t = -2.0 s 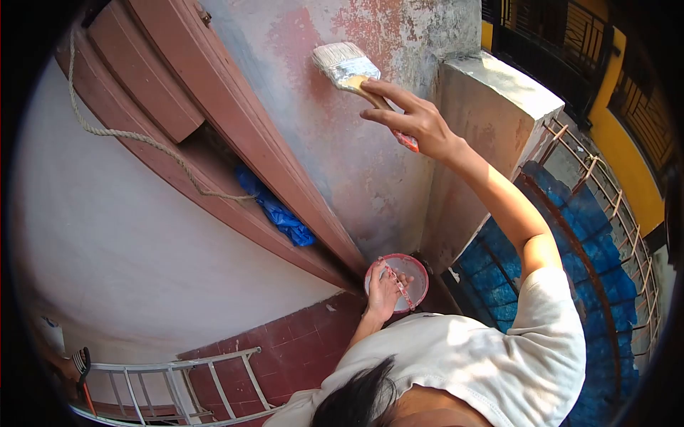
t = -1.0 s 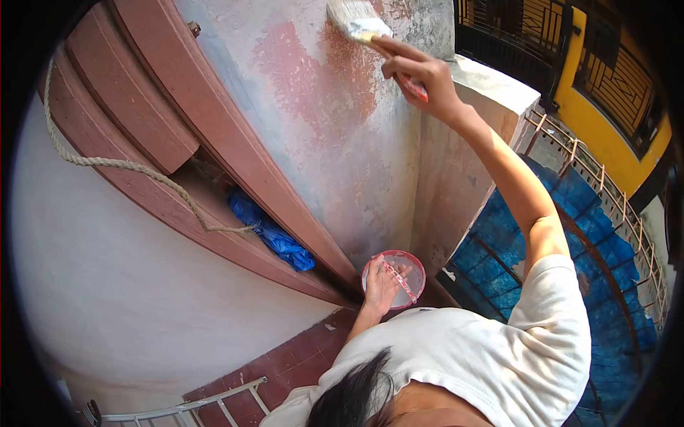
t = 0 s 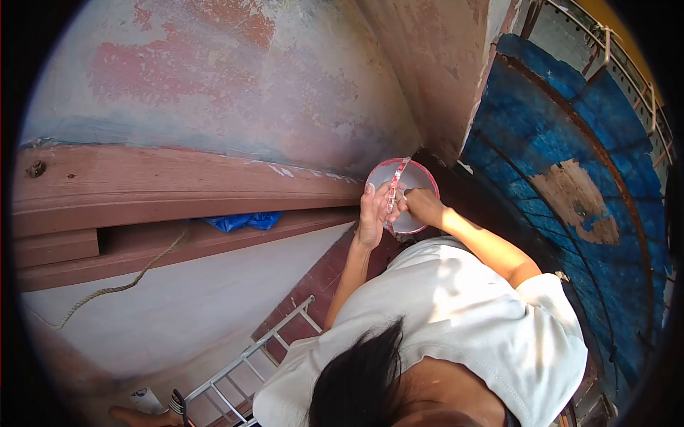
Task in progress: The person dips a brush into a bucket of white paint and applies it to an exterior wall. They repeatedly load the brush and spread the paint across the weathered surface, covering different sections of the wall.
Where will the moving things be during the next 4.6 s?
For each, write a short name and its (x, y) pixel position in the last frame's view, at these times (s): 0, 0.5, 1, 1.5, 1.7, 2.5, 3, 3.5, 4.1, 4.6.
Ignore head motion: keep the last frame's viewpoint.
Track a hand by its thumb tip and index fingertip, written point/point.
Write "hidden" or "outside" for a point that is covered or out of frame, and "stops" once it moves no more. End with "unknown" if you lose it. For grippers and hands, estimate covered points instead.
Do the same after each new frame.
wooden paintbrush with red-tipped handle: (407, 195) (450, 171) (452, 164) (450, 163) (451, 164) (451, 166) (452, 167) (450, 166) (442, 161) (407, 107)
small red bucket of white paint: (403, 195) (417, 189) (417, 180) (417, 182) (417, 181) (419, 183) (418, 182) (417, 183) (401, 185) (370, 191)
left hand: (362, 184)/(405, 189) (369, 167)/(412, 177) (361, 156)/(408, 166) (360, 158)/(406, 169) (361, 159)/(407, 169) (363, 161)/(407, 172) (360, 161)/(405, 171) (357, 161)/(404, 170) (346, 164)/(394, 167) (302, 179)/(352, 168)
right hand: (415, 209)/(406, 208) (459, 167)/(456, 165) (471, 153)/(468, 152) stops

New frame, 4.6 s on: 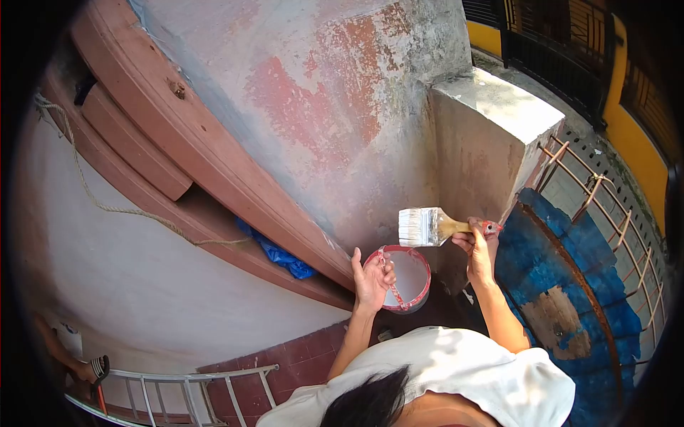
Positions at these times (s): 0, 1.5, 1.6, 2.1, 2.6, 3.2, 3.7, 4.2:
wooden paintbrush with red-tipped handle: (446, 226) hidden hidden (399, 63) (389, 78) (367, 13) (403, 176) hidden
small red bucket of white paint: (398, 279) (390, 289) (390, 290) (395, 293) (395, 300) (385, 297) (376, 292) hidden
left hand: (352, 250)/(390, 258) (371, 260)/(395, 270) (373, 261)/(396, 272) (381, 265)/(401, 276) (383, 272)/(402, 283) (379, 271)/(395, 283) (376, 269)/(389, 281) unknown
right hand: (473, 219)/(468, 220) (398, 3)/(394, 2) outside (422, 70)/(408, 60) (425, 70)/(393, 78) (370, 30)/(380, 17) (415, 182)/(417, 175) unknown

